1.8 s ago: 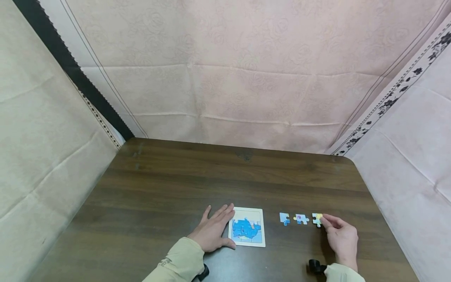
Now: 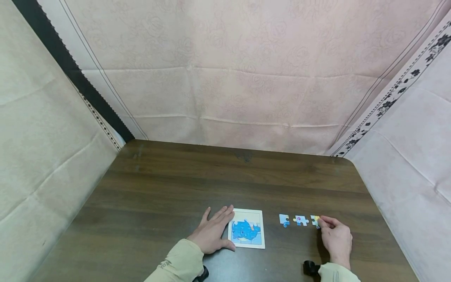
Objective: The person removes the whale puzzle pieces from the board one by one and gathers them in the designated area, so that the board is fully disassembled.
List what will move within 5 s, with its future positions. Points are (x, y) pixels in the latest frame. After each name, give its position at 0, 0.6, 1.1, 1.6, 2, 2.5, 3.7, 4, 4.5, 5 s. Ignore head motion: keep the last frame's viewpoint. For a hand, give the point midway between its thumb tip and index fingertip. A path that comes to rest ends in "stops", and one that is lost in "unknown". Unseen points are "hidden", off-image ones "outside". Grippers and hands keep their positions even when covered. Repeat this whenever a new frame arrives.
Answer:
right hand: (320, 218) (322, 217) (297, 210) (258, 217) (243, 223) (235, 228) (235, 234) (235, 228) stops

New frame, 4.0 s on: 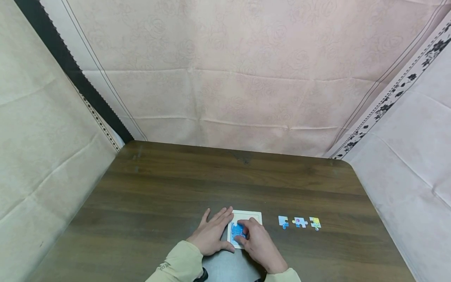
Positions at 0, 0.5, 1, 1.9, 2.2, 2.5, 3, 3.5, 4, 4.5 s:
blue edge puzzle piece with whale head: (236, 230) (236, 230) (237, 230) (237, 228) (237, 228) (237, 227) (237, 228) (239, 227) (243, 226) (254, 228)
right hand: (234, 230) (235, 230) (235, 231) (234, 230) (235, 228) (236, 227) (238, 226) (242, 227) (245, 228) (256, 228)

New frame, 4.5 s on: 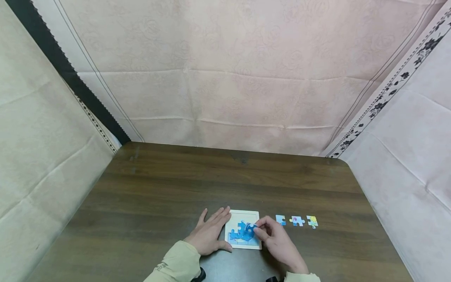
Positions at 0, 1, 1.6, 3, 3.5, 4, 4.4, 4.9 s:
blue edge puzzle piece with whale head: (251, 227) (285, 237) stops
right hand: (254, 228) (287, 237) (287, 237) (286, 236) (286, 236) (285, 236) (286, 234) (277, 229)

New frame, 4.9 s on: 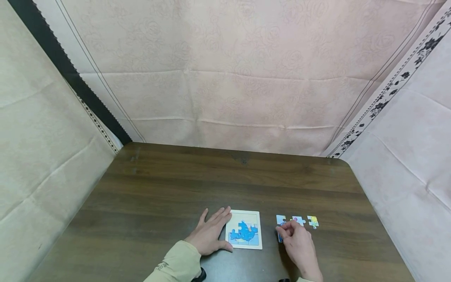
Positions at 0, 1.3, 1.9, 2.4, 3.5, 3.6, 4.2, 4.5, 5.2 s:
right hand: (278, 229) (242, 229) stops

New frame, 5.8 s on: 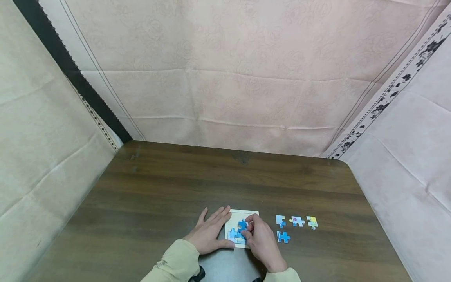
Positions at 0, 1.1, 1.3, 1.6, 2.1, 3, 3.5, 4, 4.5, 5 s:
blue cross-shaped puzzle piece: (243, 226) (246, 225) (248, 224) (252, 222) (266, 221) (301, 237) stops
right hand: (242, 227) (246, 226) (248, 224) (253, 220) (267, 218) (304, 235) stops

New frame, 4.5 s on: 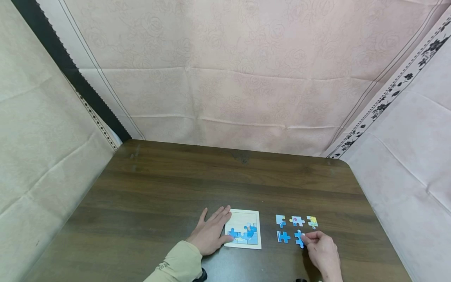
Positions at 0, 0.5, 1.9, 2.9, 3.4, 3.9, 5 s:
right hand: (303, 238) (303, 238) (302, 232) (257, 226) (252, 227) stops

